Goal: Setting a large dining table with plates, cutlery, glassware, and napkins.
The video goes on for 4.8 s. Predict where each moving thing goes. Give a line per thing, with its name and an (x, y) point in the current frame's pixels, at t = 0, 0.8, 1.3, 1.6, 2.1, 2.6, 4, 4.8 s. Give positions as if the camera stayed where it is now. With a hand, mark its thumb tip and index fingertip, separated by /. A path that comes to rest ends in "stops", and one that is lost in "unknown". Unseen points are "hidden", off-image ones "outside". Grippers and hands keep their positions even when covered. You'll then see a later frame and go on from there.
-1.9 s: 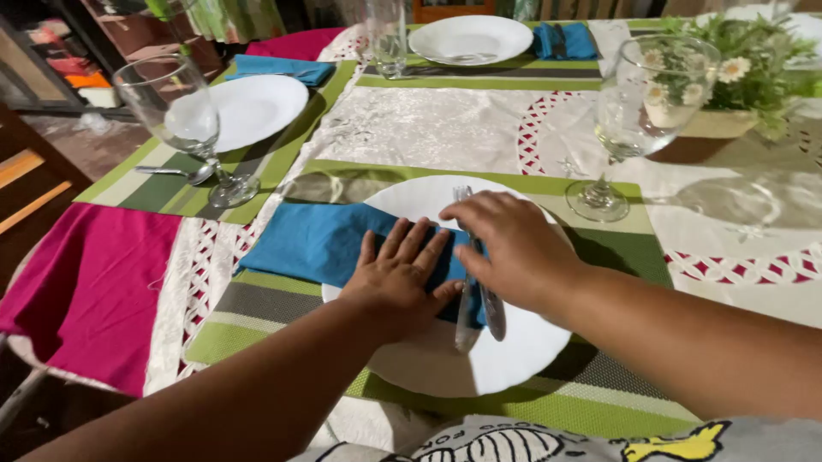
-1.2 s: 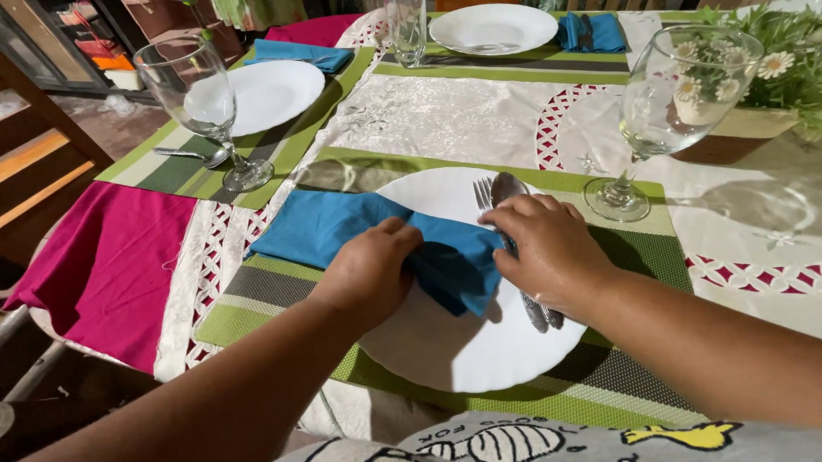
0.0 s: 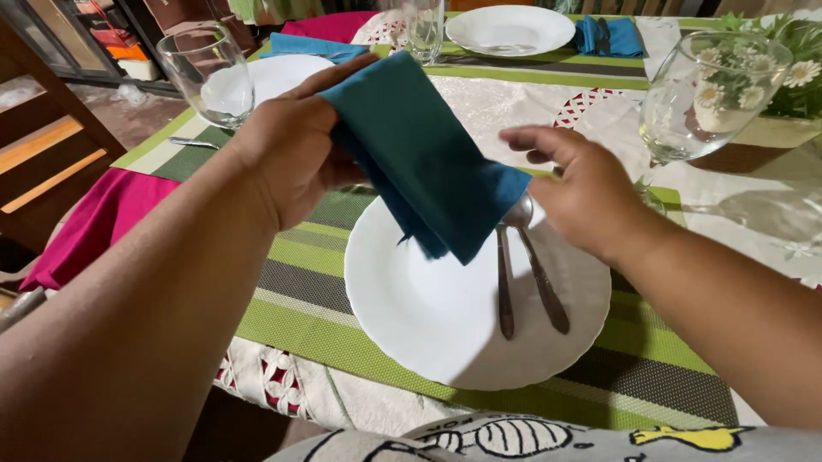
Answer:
blue cloth napkin: (421, 154) (435, 235) (403, 221) (310, 224) (317, 241) (326, 244) (335, 248) (335, 248)
metal fork: (503, 269) (503, 269) (503, 269) (503, 269) (503, 269) (503, 269) (393, 251) (356, 250)
left hand: (338, 109)/(374, 55) (407, 157)/(417, 141) (358, 190)/(383, 191) (274, 175)/(294, 177) (297, 217)/(289, 198) (279, 215)/(280, 165) (346, 298)/(329, 216) (310, 288)/(293, 214)
right hand: (524, 185)/(501, 142) (471, 188)/(453, 189) (423, 152)/(409, 155) (321, 228)/(322, 227) (330, 253)/(343, 246) (373, 241)/(376, 232) (433, 271)/(442, 246) (362, 228)/(369, 241)

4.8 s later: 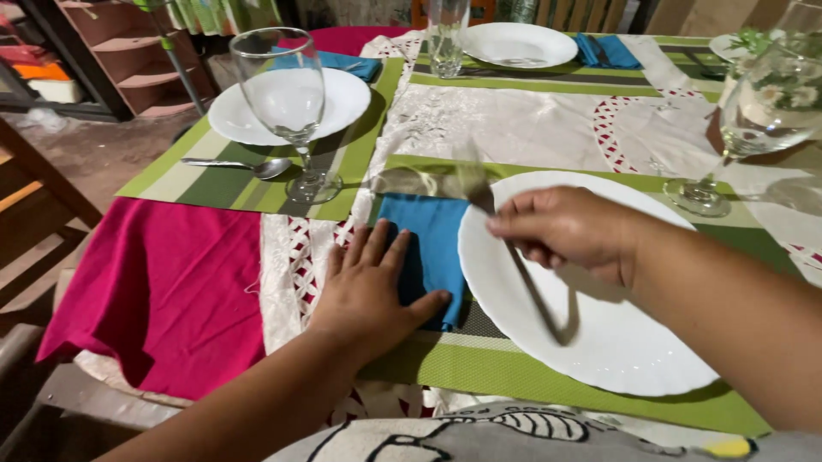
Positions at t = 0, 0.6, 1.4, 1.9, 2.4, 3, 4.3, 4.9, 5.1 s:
metal fork: (514, 254) (400, 249) (415, 257) stops
metal spoon: (610, 224) (610, 224) (604, 227) (600, 229) (619, 262) (766, 250) (747, 242) (752, 233) (752, 233)
white dinner plate: (593, 280) (593, 280) (593, 280) (593, 280) (593, 280) (593, 280) (593, 280) (607, 273) (616, 279)
left hand: (445, 301)/(400, 228) (396, 274)/(383, 272) (417, 290)/(388, 241) (424, 285)/(420, 237) (426, 286)/(422, 254) (431, 286)/(415, 234) (391, 261)/(381, 234) (440, 261)/(427, 243) (476, 310)/(448, 289)
right hand: (494, 233)/(497, 246) (408, 224)/(412, 237) (526, 213)/(522, 204) (596, 240)/(593, 228) (608, 264)/(608, 237) (749, 235)/(749, 243) (692, 265)/(722, 241) (708, 264)/(744, 227) (659, 270)/(686, 222)

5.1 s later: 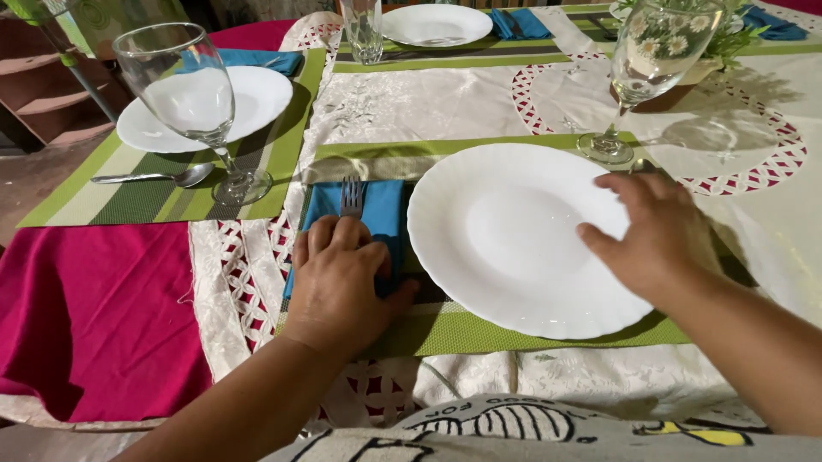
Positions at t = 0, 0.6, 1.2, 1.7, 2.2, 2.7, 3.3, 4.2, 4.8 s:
left hand: (409, 288)/(380, 271) (408, 289)/(404, 230) (417, 284)/(407, 233) (420, 289)/(408, 233) (372, 252)/(366, 210) (366, 261)/(361, 222) (412, 235)/(389, 187) (460, 240)/(400, 210) (475, 274)/(408, 252)
right hand: (585, 232)/(605, 184) (576, 242)/(592, 196) (582, 240)/(592, 199) (582, 239)/(589, 200) (642, 191)/(660, 161) (633, 197)/(655, 181) (680, 214)/(683, 195) (663, 230)/(663, 197) (654, 244)/(643, 202)

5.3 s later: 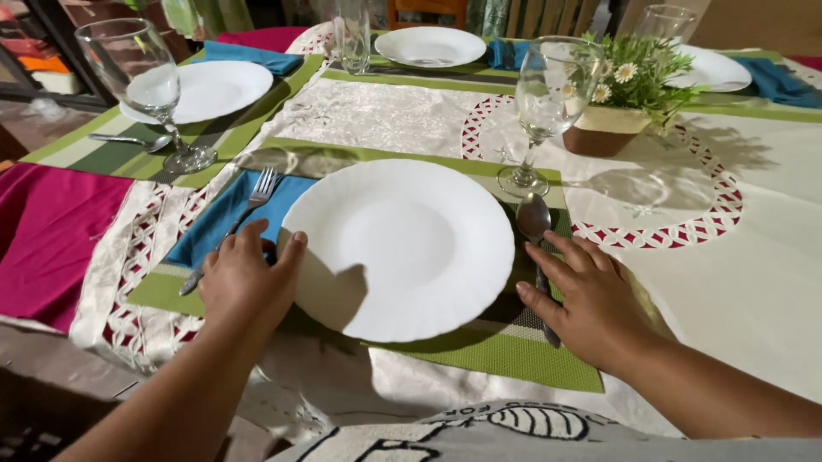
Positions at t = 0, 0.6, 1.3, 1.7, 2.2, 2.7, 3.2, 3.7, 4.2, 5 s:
green striped placemat: (379, 257) (387, 260) (396, 256) (400, 257) (402, 257) (405, 259) (405, 263) (396, 269) stops
white dinner plate: (397, 248) (397, 248) (408, 247) (412, 248) (415, 250) (417, 254) (417, 257) (411, 266) stops
left hand: (299, 238)/(259, 222) (197, 233)/(192, 230) (210, 252)/(171, 265) (214, 249)/(181, 265) (223, 246)/(189, 263) (215, 254)/(208, 260) (215, 257)/(204, 262) (253, 227)/(229, 186) (296, 249)/(292, 213) (376, 221)/(369, 186)
right hand: (525, 293)/(532, 247) (532, 297)/(540, 251) (594, 265)/(601, 255) (584, 279)/(589, 269) (587, 286)/(603, 269) (589, 292)/(606, 274) (590, 295)/(608, 273) (565, 273)/(578, 218) (561, 299)/(560, 262) (558, 288)/(574, 241)

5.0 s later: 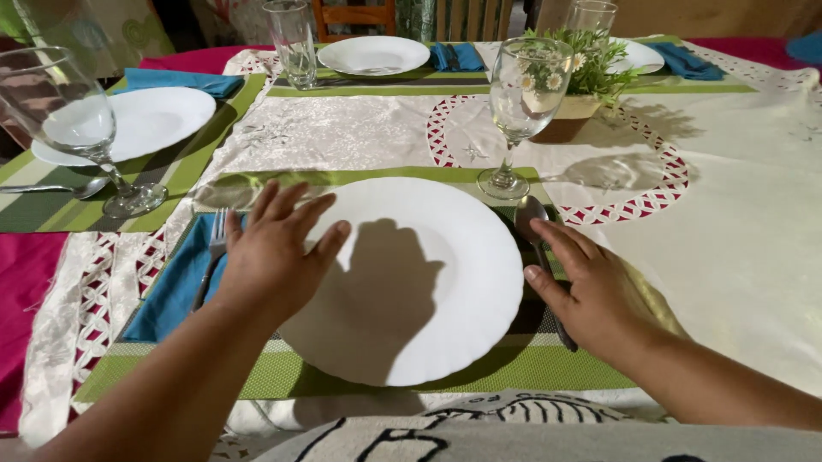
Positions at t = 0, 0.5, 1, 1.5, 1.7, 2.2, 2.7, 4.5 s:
left hand: (343, 232)/(328, 197) (440, 238)/(423, 197) (540, 233)/(514, 188) (718, 248)/(671, 210) (747, 256)/(690, 219) outside/(774, 211) outside/(809, 194) outside
right hand: (531, 270)/(537, 223) (562, 267)/(565, 216) (632, 265)/(631, 215) (796, 240)/(778, 197) (815, 249)/(796, 207) outside outside unknown

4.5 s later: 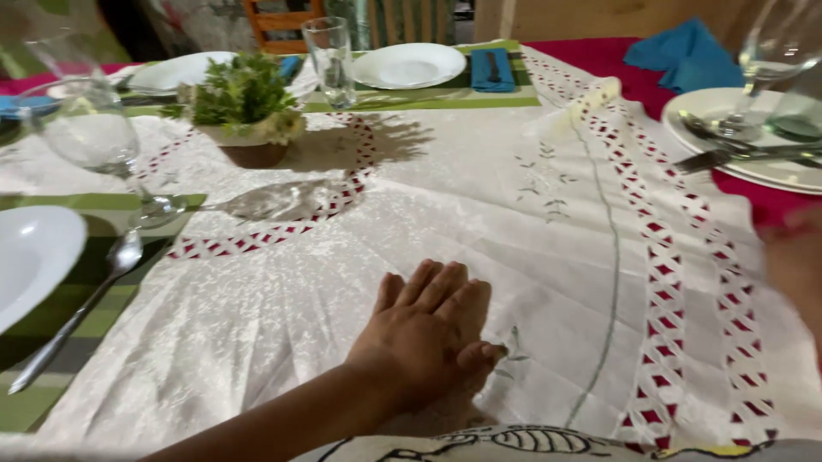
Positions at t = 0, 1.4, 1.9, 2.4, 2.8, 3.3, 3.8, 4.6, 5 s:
clear wine glass: (771, 62) (771, 62) (771, 62) (771, 62) (771, 62) (771, 62) (771, 62) (757, 57) (784, 31)
left hand: (492, 350)/(470, 280) (596, 280)/(553, 229) (735, 286)/(691, 228) (739, 287)/(702, 230) (740, 283)/(701, 229) (745, 284)/(703, 229) (742, 282)/(698, 226) (748, 283)/(698, 225) (727, 278)/(682, 225)

